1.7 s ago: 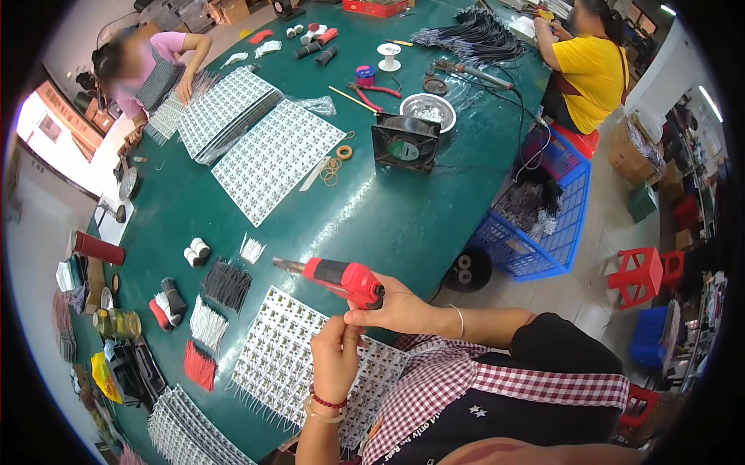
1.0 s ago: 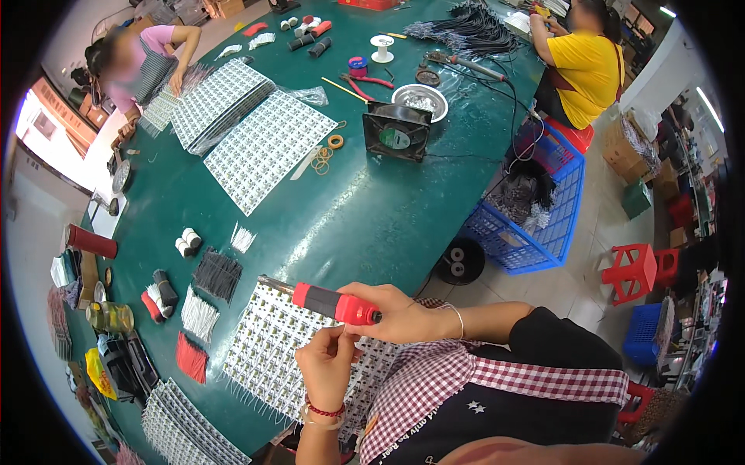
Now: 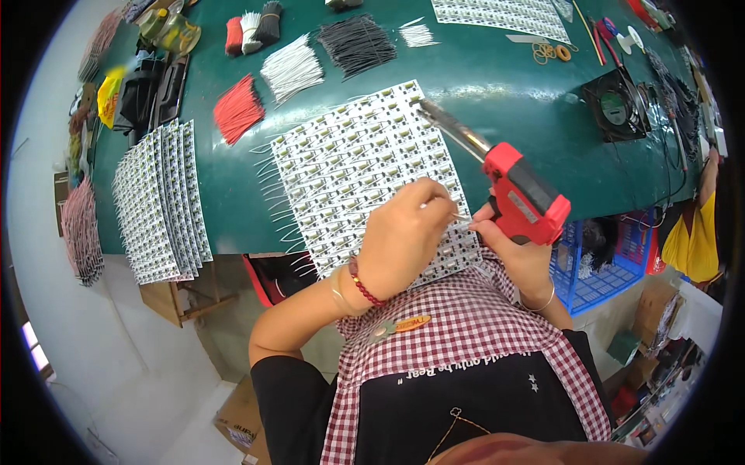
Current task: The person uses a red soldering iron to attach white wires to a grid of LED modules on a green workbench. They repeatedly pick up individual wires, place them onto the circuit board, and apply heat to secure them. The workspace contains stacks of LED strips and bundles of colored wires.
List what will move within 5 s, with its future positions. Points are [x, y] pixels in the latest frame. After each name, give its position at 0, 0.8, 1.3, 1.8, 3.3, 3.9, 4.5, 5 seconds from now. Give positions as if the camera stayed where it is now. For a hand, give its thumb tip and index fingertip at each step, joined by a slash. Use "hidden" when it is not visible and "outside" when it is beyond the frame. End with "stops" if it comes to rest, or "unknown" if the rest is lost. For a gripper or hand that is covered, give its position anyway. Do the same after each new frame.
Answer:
red soldering gun: [514, 186] [492, 183] [493, 187] [494, 191] [494, 197] stops
small bunch of white wires: [461, 217] [378, 133] [377, 132] [382, 132] hidden hidden hidden hidden
left hand: [443, 215]/[446, 209] [362, 150]/[379, 139] [363, 146]/[378, 140] [368, 145]/[383, 140] [367, 144]/[382, 138] [379, 158]/[387, 147] stops
right hand: [479, 223]/[486, 203] [478, 217]/[483, 210] [475, 221]/[482, 214] [481, 219]/[481, 220] [473, 230]/[478, 223] [485, 225]/[483, 209] [477, 238]/[480, 220] [476, 235]/[481, 216]

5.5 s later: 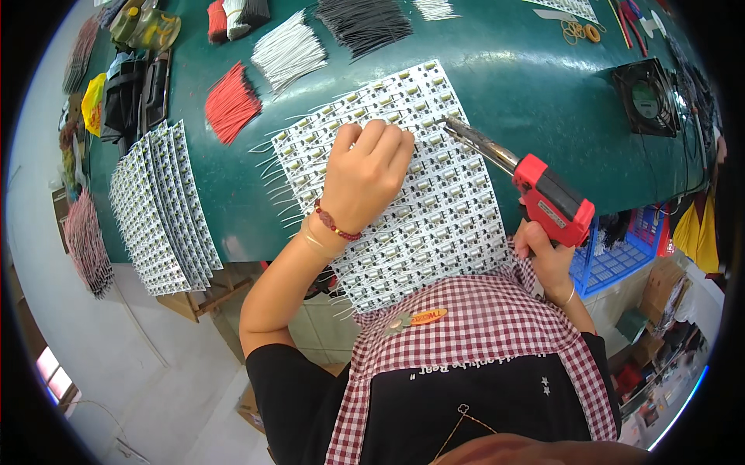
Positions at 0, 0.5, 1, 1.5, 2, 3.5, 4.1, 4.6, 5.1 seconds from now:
red soldering gun: [542, 191] [538, 200] [532, 201] [527, 204] [529, 203] [527, 207] [530, 206] [538, 205] [542, 212]
left hand: [395, 150]/[404, 138] [392, 160]/[415, 144] [394, 161]/[413, 145] [393, 158]/[412, 143] [395, 155]/[411, 144] [404, 169]/[417, 151] [406, 169]/[419, 152] [406, 168]/[418, 154] [397, 181]/[416, 160]
right hand: [526, 222]/[523, 199] [524, 233]/[518, 207] [516, 232]/[513, 212] [508, 238]/[509, 231] [508, 239]/[509, 230] [507, 245]/[508, 228] [509, 244]/[510, 229] [516, 241]/[517, 228] [524, 244]/[521, 216]

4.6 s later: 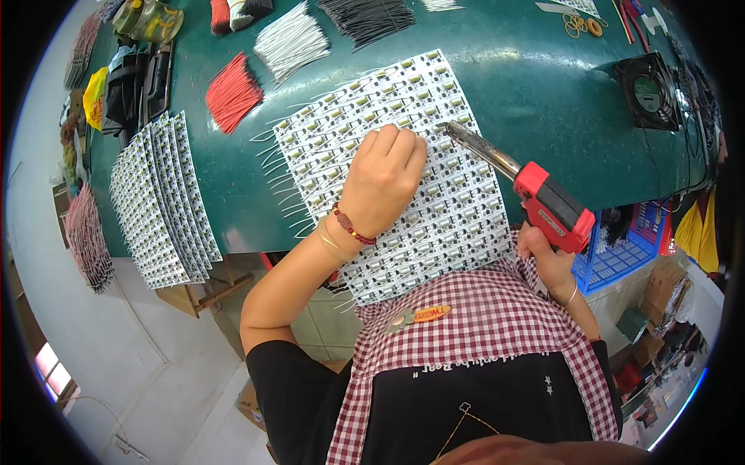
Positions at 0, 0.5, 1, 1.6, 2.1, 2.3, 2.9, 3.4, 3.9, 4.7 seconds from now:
red soldering gun: [542, 198] [547, 204] [536, 209] [534, 212] [541, 215] [540, 215] [536, 214] [536, 217] [530, 217] [542, 224]
left hand: [409, 158]/[421, 144] [399, 171]/[419, 149] [403, 161]/[423, 151] [403, 158]/[420, 149] [406, 159]/[420, 150] [408, 159]/[418, 148] [414, 172]/[427, 161] stops
right hand: [521, 234]/[521, 221] [529, 237]/[525, 209] [518, 245]/[517, 238] [513, 248]/[514, 231] [524, 244]/[520, 259] [524, 248]/[517, 239] [517, 250]/[516, 245] [521, 244]/[520, 254] [509, 251]/[512, 235] [527, 255]/[521, 248]

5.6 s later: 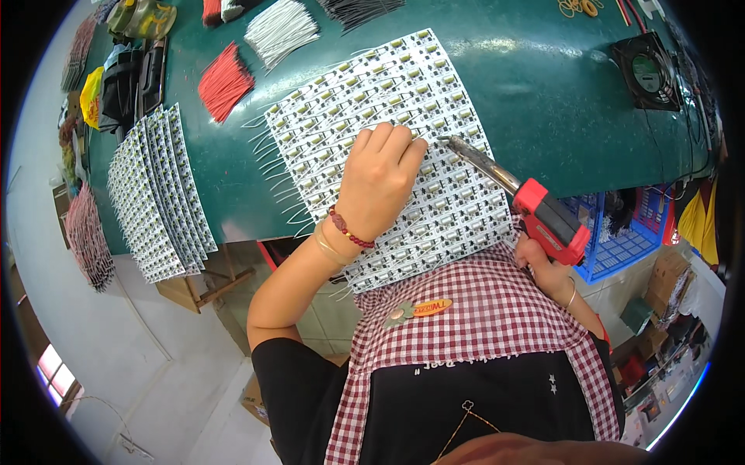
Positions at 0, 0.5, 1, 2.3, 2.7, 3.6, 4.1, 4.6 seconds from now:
red soldering gun: [540, 213] [538, 214] [539, 214] [537, 218] [536, 217] [583, 185] [599, 167] [614, 170]
left hand: [406, 157]/[421, 147] [404, 154]/[419, 147] [404, 155]/[419, 147] [414, 166]/[427, 157] [414, 166]/[426, 157] [376, 152]/[390, 132] outside outside
right hand: [525, 239]/[520, 254] [514, 253]/[511, 237] [524, 241]/[519, 259] [514, 249]/[513, 239] [514, 249]/[513, 238] [570, 208]/[556, 184] [589, 188]/[573, 163] [601, 190]/[587, 164]

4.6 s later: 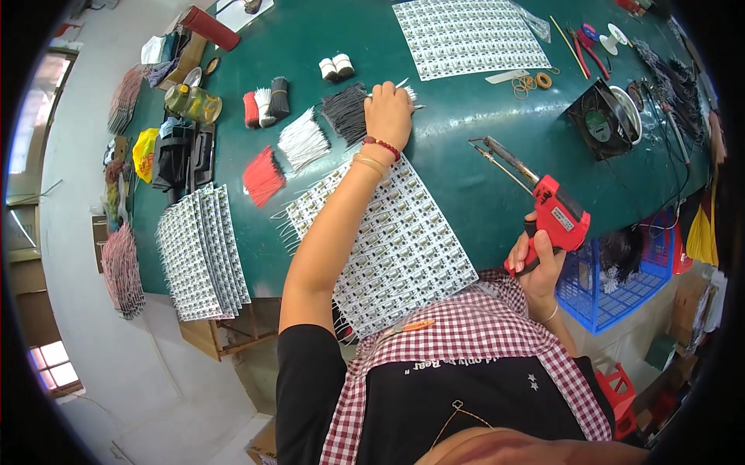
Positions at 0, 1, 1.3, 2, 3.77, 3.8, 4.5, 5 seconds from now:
red soldering gun: [552, 209] [545, 199] [497, 215] [483, 238] [491, 238] [493, 238] [512, 224] [502, 238]
small bunch of white wires: [405, 91] [452, 207] [468, 261] [457, 272] [461, 271] [462, 270] [411, 260] [385, 218]
left hand: [407, 106]/[404, 105] [455, 213]/[460, 216] [464, 261]/[463, 257] [453, 277]/[457, 270] [454, 278]/[451, 276] [454, 277]/[453, 275] [406, 261]/[408, 255] [378, 235]/[386, 224]
right hand: [541, 229]/[530, 213] [527, 228]/[524, 202] [476, 254]/[479, 228] [461, 277]/[466, 257] [464, 273]/[470, 258] [465, 272]/[470, 258] [488, 262]/[489, 229] [492, 266]/[490, 248]

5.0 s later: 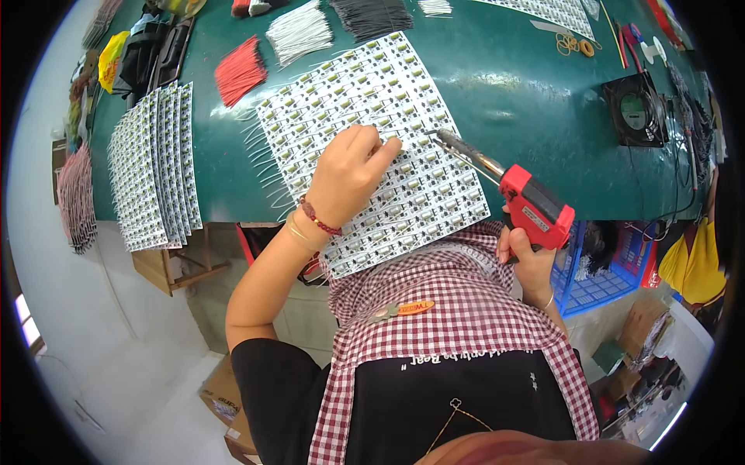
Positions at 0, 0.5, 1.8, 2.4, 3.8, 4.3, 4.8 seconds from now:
red soldering gun: [526, 199] [526, 204] [511, 217] [511, 220] [511, 223] [520, 223] [520, 228]
small bunch of white wires: [393, 139] [408, 162] [404, 141] [405, 140] hidden hidden [410, 160]
left hand: [378, 159]/[392, 147] [386, 158]/[401, 149] [385, 160]/[406, 146] [390, 159]/[406, 145] [397, 173]/[406, 154] [397, 169]/[411, 152] [397, 180]/[410, 164]
right hand: [510, 229]/[507, 206] [509, 233]/[506, 210] [496, 240]/[495, 253] [487, 249]/[488, 242] [491, 246]/[492, 247] [494, 255]/[492, 233] [494, 260]/[494, 244]

